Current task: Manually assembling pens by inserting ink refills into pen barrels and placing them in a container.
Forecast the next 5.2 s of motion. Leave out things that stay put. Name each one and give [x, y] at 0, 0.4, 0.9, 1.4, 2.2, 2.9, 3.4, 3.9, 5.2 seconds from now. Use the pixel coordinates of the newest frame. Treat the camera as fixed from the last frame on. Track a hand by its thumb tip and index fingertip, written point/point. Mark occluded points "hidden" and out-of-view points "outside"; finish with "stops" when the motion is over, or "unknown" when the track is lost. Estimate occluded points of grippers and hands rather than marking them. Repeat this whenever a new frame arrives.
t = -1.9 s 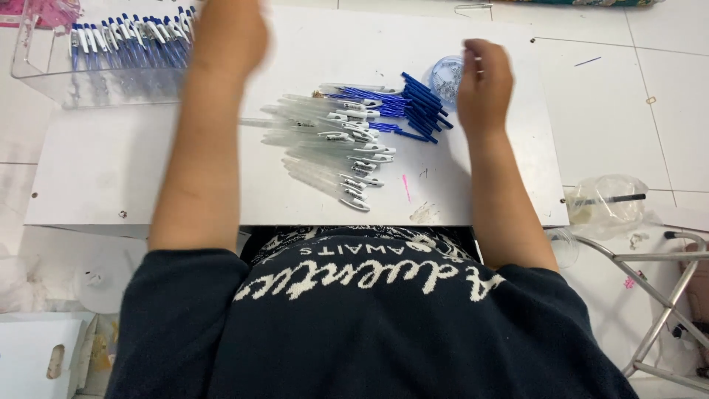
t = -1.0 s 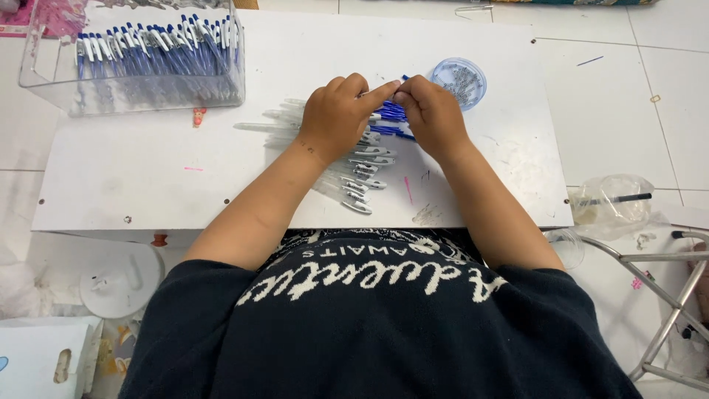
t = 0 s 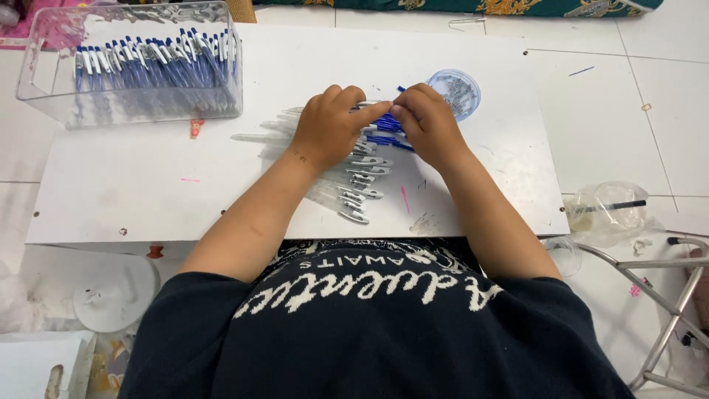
clear pen with white clip: [363, 105] [303, 89] [347, 99] [350, 98] [357, 106] [339, 106] hidden hidden hidden
clear pen with white clip: hidden hidden hidden hidden hidden hidden hidden [353, 66] [345, 101]
thin blue ink refill: hidden [390, 90] [373, 88] [352, 86] stops
left hand: [358, 111]/[384, 108] [313, 93]/[353, 80] [353, 97]/[382, 96] [376, 109]/[387, 125] [351, 119]/[384, 113] [144, 24]/[134, 32] [151, 70]/[129, 61] [356, 65]/[349, 49] [346, 108]/[368, 96]
right hand: [395, 106]/[394, 108] [430, 91]/[423, 94] [401, 96]/[385, 104] [395, 95]/[390, 130] [424, 96]/[410, 93] [468, 82]/[466, 85] [472, 81]/[470, 87] [417, 84]/[419, 68] [416, 112]/[420, 98]

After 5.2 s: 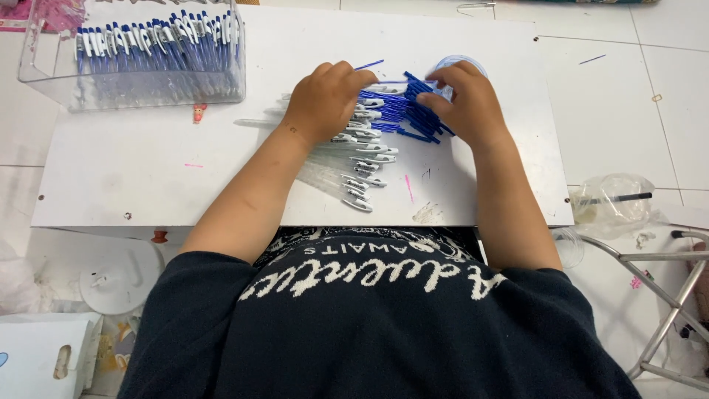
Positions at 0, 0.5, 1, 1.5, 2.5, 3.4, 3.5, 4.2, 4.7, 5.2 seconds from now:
clear pen with white clip: [349, 86] [306, 85] [347, 75] [355, 73] hidden hidden hidden hidden hidden hidden
clear pen with white clip: hidden hidden hidden hidden hidden [389, 77] [382, 85] [366, 89] [372, 91] [357, 89]
dark blue pen plunger: hidden hidden hidden hidden hidden hidden hidden [404, 86] [416, 88] [429, 95]
left hand: [350, 93]/[373, 81] [327, 77]/[355, 63] [375, 89]/[393, 97] [381, 91]/[389, 110] [201, 13]/[185, 14] [389, 89]/[403, 65] [375, 99]/[401, 74] [358, 100]/[395, 86] [365, 104]/[399, 86] [352, 96]/[383, 73]
right hand: [422, 98]/[427, 83] [428, 88]/[418, 82] [414, 76]/[387, 86] [404, 78]/[399, 112] [475, 67]/[473, 71] [411, 87]/[409, 85] [407, 89]/[409, 97] [418, 82]/[414, 96] [417, 92]/[412, 89] [445, 97]/[441, 96]

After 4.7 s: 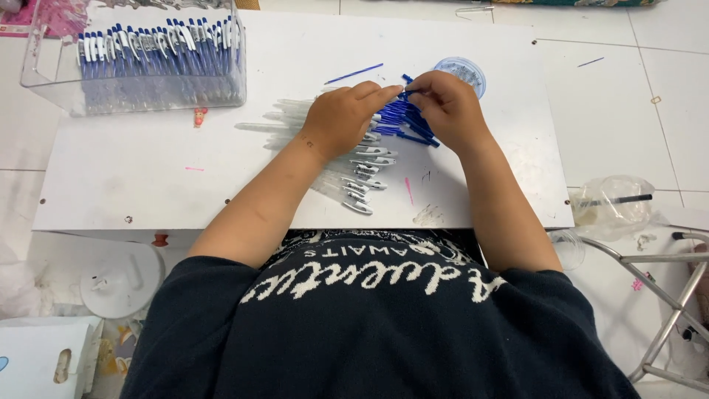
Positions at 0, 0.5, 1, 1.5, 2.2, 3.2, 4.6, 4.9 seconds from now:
clear pen with white clip: [371, 94] [356, 91] [356, 86] [346, 74] [314, 75] [345, 106] hidden hidden
dark blue pen plunger: [414, 91] [428, 97] hidden hidden hidden hidden hidden hidden
left hand: [364, 106]/[398, 89] [351, 99]/[382, 76] [362, 99]/[393, 109] [359, 91]/[387, 101] [330, 80]/[367, 74] [367, 111]/[379, 104] [193, 37]/[194, 35] [327, 71]/[345, 70]
right hand: [416, 95]/[411, 92] [444, 100]/[439, 98] [392, 116]/[396, 113] [397, 105]/[392, 107] [412, 96]/[405, 94] [449, 85]/[448, 87] [489, 54]/[484, 58] [433, 69]/[434, 51]

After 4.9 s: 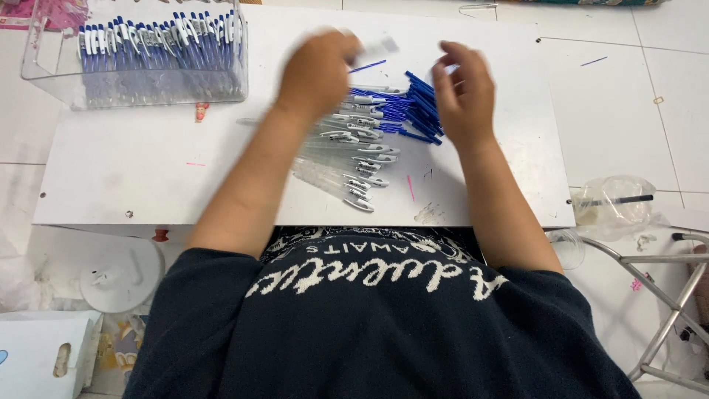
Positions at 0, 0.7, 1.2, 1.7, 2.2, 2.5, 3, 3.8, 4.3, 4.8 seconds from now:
clear pen with white clip: [368, 50] [386, 90] [376, 94] [356, 90] [358, 86] [350, 71] [346, 65] [348, 64] [305, 57] [338, 68]
dark blue pen plunger: hidden hidden [417, 81] [440, 82] hidden hidden hidden hidden hidden hidden
left hand: [331, 69]/[349, 68] [382, 108]/[405, 79] [363, 107]/[408, 84] [365, 95]/[388, 81] [372, 88]/[399, 89] [373, 87]/[395, 100] [380, 84]/[397, 96] [375, 86]/[399, 96] [321, 73]/[353, 67] [369, 84]/[393, 86]
right hand: [438, 69]/[439, 51] [417, 85]/[415, 70] [430, 77]/[419, 68] [460, 77]/[451, 69] [412, 107]/[417, 85] [397, 109]/[394, 104] [394, 108]/[393, 102] [395, 105]/[390, 106] [433, 80]/[424, 79] [419, 81]/[405, 88]

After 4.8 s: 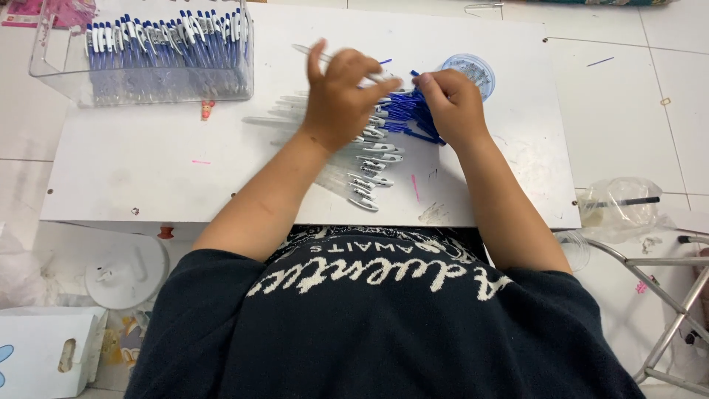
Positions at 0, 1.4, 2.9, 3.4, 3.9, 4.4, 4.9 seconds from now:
clear pen with white clip: hidden hidden [342, 81] [357, 80] [355, 87] [345, 70] [314, 56]
thin blue ink refill: hidden hidden hidden hidden hidden [397, 93] [402, 68]
left hand: [374, 81]/[398, 83] [240, 4]/outside [358, 81]/[385, 68] [380, 87]/[395, 68] [375, 89]/[397, 97] [370, 88]/[391, 92] [345, 65]/[362, 69]
right hand: [425, 78]/[411, 86] [475, 67]/[470, 67] [460, 66]/[460, 75] [431, 100]/[437, 89] [405, 103]/[403, 106] [405, 98]/[403, 103] [440, 79]/[434, 78]

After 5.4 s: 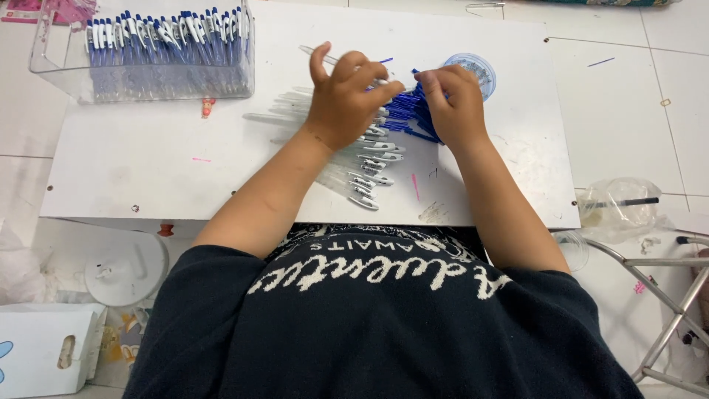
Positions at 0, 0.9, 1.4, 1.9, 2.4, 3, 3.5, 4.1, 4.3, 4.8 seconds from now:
clear pen with white clip: [349, 67] [354, 97] [349, 101] hidden hidden hidden hidden hidden hidden hidden
clear pen with white clip: hidden hidden hidden hidden hidden hidden [377, 88] [376, 91] [370, 90] [357, 88]
dark blue pen plunger: hidden hidden hidden hidden hidden hidden [416, 87] [420, 84] [421, 84] [444, 84]
left hand: [380, 83]/[397, 90] [389, 109]/[397, 101] [386, 107]/[392, 99] [213, 20]/[201, 12] [210, 47]/[207, 39] [243, 16]/outside [385, 98]/[401, 81] [370, 99]/[408, 85] [372, 96]/[406, 81] [378, 87]/[386, 82]
right hand: [427, 75]/[413, 79] [450, 73]/[448, 81] [462, 76]/[460, 77] [483, 67]/[482, 72] [485, 69]/[489, 64] [482, 56]/[479, 51] [414, 91]/[411, 89] [429, 83]/[430, 96] [441, 74]/[440, 99] [463, 85]/[458, 87]

